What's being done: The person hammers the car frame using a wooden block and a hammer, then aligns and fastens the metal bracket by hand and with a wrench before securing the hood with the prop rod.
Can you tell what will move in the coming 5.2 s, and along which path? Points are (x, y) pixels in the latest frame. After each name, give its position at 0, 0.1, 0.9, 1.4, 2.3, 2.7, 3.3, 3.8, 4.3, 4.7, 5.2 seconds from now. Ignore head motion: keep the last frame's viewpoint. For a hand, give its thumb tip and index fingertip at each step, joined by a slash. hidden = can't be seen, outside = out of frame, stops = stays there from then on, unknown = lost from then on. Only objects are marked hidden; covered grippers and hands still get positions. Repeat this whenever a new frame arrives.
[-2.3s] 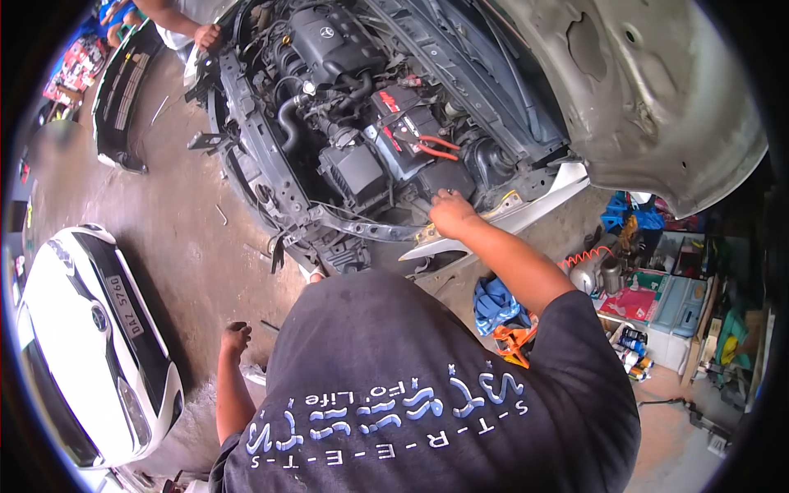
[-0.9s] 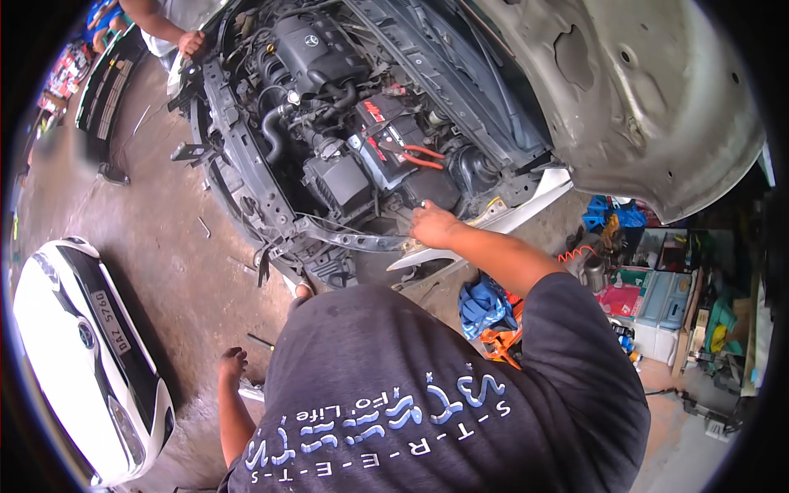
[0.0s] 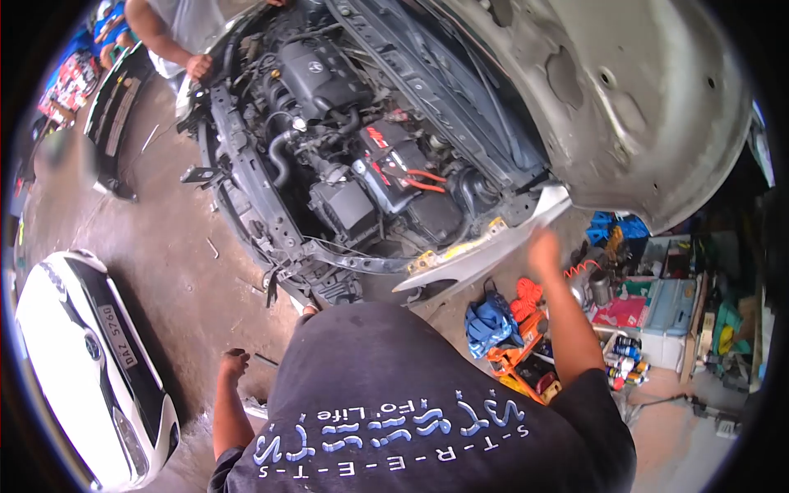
left hand: (247, 356)/(245, 351) (245, 352)/(243, 348) (247, 370)/(245, 366) (244, 353)/(243, 346) (247, 350)/(245, 347) (245, 372)/(244, 370) (249, 351)/(248, 350) (251, 362)/(250, 360) (246, 358)/(246, 356) (251, 360)/(250, 357) (253, 377)/(253, 373)
right hand: (530, 232)/(531, 240) (538, 216)/(537, 222) (418, 261)/(421, 260) (434, 262)/(431, 255) (421, 263)/(420, 255) (424, 266)/(433, 254) (421, 260)/(421, 257) (410, 270)/(414, 265) (424, 265)/(428, 256) (433, 257)/(432, 251) (418, 258)/(419, 257)

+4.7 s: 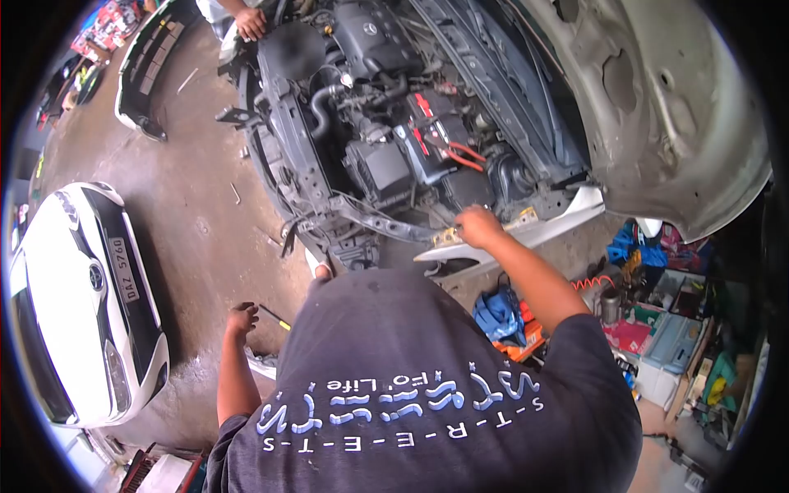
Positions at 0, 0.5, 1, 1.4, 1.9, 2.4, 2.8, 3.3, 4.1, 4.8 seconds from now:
small silver wrench: (452, 227) (436, 226) (450, 229) (438, 228) (430, 234) (444, 231) (451, 235) (436, 231) (450, 228) (425, 231)
left hand: (256, 307)/(255, 304) (254, 324)/(255, 321) (256, 324)/(255, 320) (257, 315)/(256, 311) (259, 328)/(257, 325) (262, 318)/(261, 315) (260, 321)/(259, 317) (281, 315)/(280, 312) (302, 312)/(299, 309) (312, 325)/(307, 324)
right hand: (461, 232)/(461, 226) (446, 230)/(447, 230) (450, 237)/(458, 230) (450, 233)/(447, 233) (440, 242)/(442, 241) (446, 238)/(447, 226) (454, 237)/(455, 231) (446, 228)/(448, 227) (459, 225)/(458, 222) (435, 232)/(437, 228)

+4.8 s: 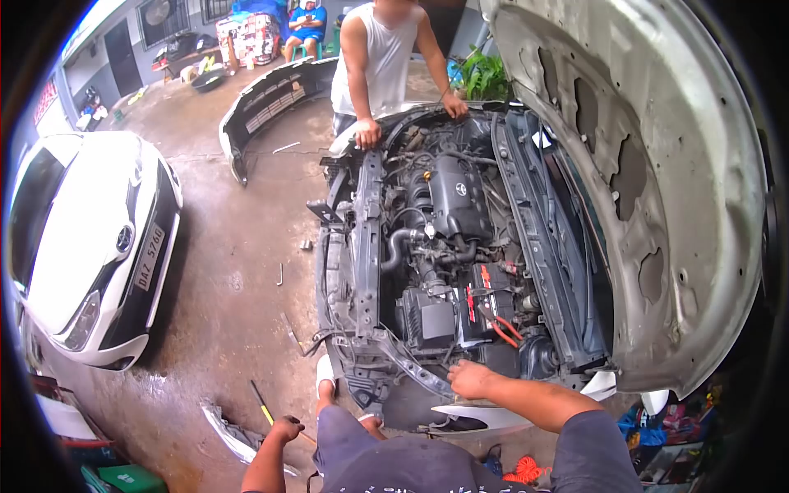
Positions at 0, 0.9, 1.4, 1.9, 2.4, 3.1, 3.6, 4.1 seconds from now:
small silver wrench: (452, 386) (480, 393) (469, 388) (474, 389) (474, 392) (468, 385) (455, 387) hidden
left hand: (305, 425)/(298, 422) (293, 424)/(292, 424) (296, 420)/(295, 419) (289, 435)/(288, 433) (298, 422)/(296, 418) (294, 425)/(292, 423) (297, 426)/(293, 424) (301, 427)/(299, 425)
right hand: (462, 389)/(463, 386) (480, 397)/(489, 395) (476, 384)/(479, 383) (481, 391)/(490, 386) (477, 392)/(486, 389) (472, 385)/(475, 381) (461, 385)/(462, 383) (456, 393)/(457, 390)

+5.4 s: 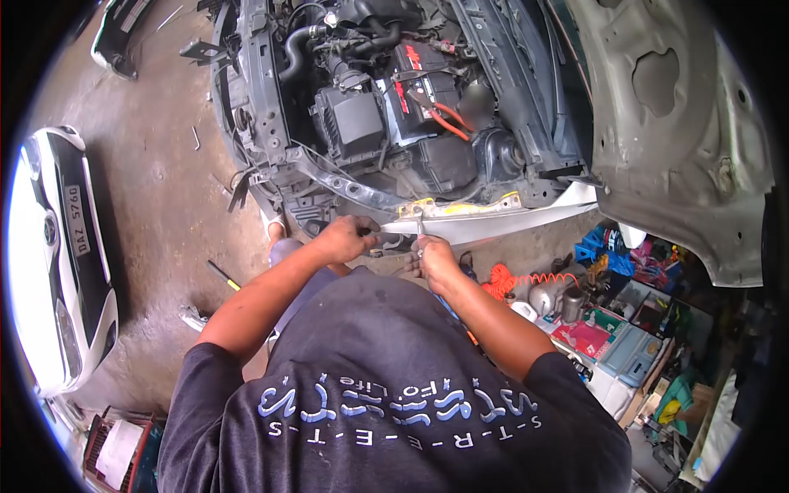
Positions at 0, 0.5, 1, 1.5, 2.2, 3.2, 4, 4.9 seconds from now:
small silver wrench: (420, 230) (410, 224) (434, 187) (413, 195) (440, 198) (439, 208) (408, 201) (416, 190)
left hand: (375, 240)/(372, 231) (407, 238)/(402, 239) (381, 213)/(375, 202) (388, 260)/(389, 214) stops
right hand: (421, 235)/(412, 248) (401, 233)/(388, 242) (446, 193)/(448, 194) (413, 184)/(412, 177) (452, 192)/(454, 189) (455, 213)/(458, 212) (399, 187)/(393, 187) (416, 174)/(414, 173)

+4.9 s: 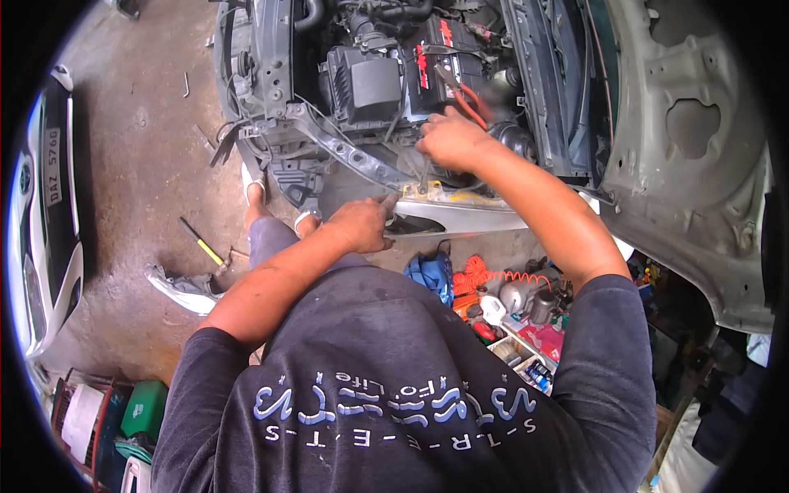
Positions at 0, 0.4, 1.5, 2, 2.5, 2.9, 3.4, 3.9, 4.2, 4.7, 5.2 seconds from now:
small silver wrench: (429, 170) (443, 197) hidden (444, 196) (431, 173) (423, 175) (451, 187) (430, 172) (445, 193) (433, 170) (421, 176)
right hand: (433, 153)/(429, 152) (464, 200)/(466, 198) (397, 169)/(397, 166) (462, 202)/(464, 200) (446, 159)/(442, 157) (425, 153)/(425, 151) (471, 186)/(469, 183) (442, 154)/(439, 153) (463, 203)/(462, 200) (450, 156)/(440, 154) (421, 155)/(420, 152)

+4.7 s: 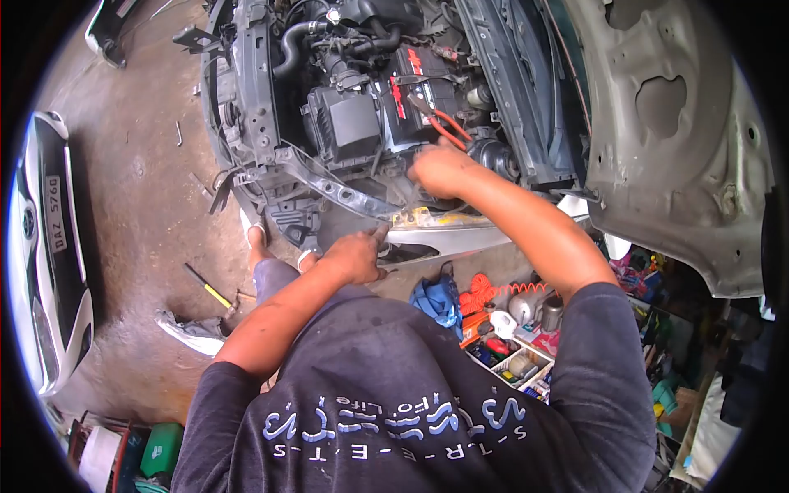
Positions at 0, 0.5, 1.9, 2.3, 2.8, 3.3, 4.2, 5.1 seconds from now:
small silver wrench: (417, 197) (407, 205) hidden (407, 202) hidden hidden hidden (430, 266)
left hand: (383, 277)/(382, 225) (383, 274)/(383, 223) (383, 273)/(383, 224) (382, 273)/(382, 225) (397, 257)/(387, 221) (413, 228)/(383, 214) (410, 235)/(382, 210) (403, 238)/(391, 201)
right hand: (431, 182)/(422, 181) (403, 184)/(402, 182) (382, 202)/(385, 200) (407, 186)/(396, 186) (412, 192)/(402, 182) (420, 209)/(408, 185) (419, 191)/(417, 185) (407, 272)/(403, 250)

